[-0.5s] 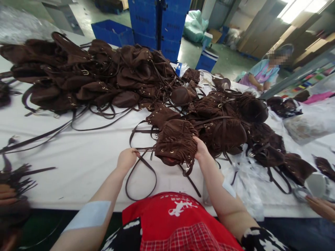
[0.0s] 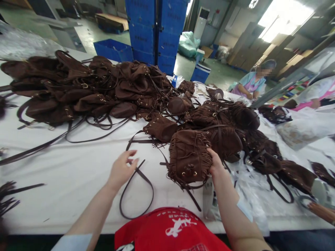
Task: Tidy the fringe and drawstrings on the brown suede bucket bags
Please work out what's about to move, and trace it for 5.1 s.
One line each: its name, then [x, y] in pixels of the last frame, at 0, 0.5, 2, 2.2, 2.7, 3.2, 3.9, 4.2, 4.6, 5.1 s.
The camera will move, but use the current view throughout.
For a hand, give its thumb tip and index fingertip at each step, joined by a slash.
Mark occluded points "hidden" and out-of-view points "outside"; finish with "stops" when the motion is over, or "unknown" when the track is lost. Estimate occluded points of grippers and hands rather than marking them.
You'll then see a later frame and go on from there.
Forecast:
brown suede fringed bucket bag: [189, 156] [193, 152] [190, 163] [190, 163] [190, 164] [202, 161] [180, 170] [172, 176] [185, 166] [183, 178]
left hand: [134, 159]/[134, 152] [155, 185]/[158, 189] [173, 153]/[177, 145] [171, 154]/[173, 144] [164, 154]/[165, 151] [135, 142]/[137, 139] [158, 159]/[158, 158] unknown

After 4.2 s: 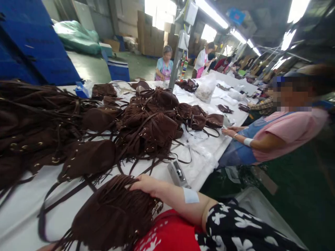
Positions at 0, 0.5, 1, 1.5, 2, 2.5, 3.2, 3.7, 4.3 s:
brown suede fringed bucket bag: [114, 215] [118, 194] [125, 205] [128, 192] [131, 177] [131, 185] [134, 185] [134, 186] [138, 187]
right hand: [124, 191]/[127, 191] [132, 178]/[132, 176] [134, 181]/[133, 180] [141, 168]/[137, 168] [146, 157]/[142, 159] [145, 183]/[145, 179] [162, 213]/[165, 212] [145, 199]/[146, 197] [162, 199]/[159, 195]

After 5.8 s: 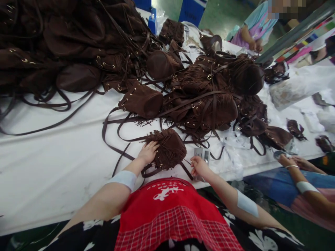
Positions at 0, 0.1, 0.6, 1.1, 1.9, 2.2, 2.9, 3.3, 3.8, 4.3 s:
brown suede fringed bucket bag: [169, 149] [168, 150] [167, 150] [168, 148] [167, 148] [166, 149] [167, 151] [166, 151] [171, 157] [164, 149]
left hand: [156, 151]/[159, 146] [156, 151]/[159, 146] [157, 151]/[159, 146] [156, 151]/[159, 145] [155, 151]/[158, 146] [155, 151]/[158, 145] [157, 151]/[161, 146] [156, 152]/[160, 147] [159, 157]/[160, 154] [144, 159]/[146, 158]
right hand: [191, 162]/[189, 162] [186, 167]/[187, 166] [180, 177]/[180, 171] [167, 164]/[167, 161] [172, 174]/[173, 173] [174, 149]/[171, 147] [176, 151]/[174, 151] [176, 161]/[176, 157] [167, 167]/[168, 160] [170, 157]/[163, 152]

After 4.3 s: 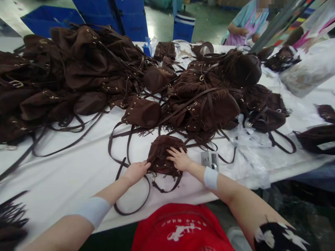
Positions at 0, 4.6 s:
brown suede fringed bucket bag: [166, 155] [172, 177]
left hand: [147, 167]/[150, 166] [170, 183]/[165, 173]
right hand: [173, 163]/[166, 158] [209, 193]/[221, 185]

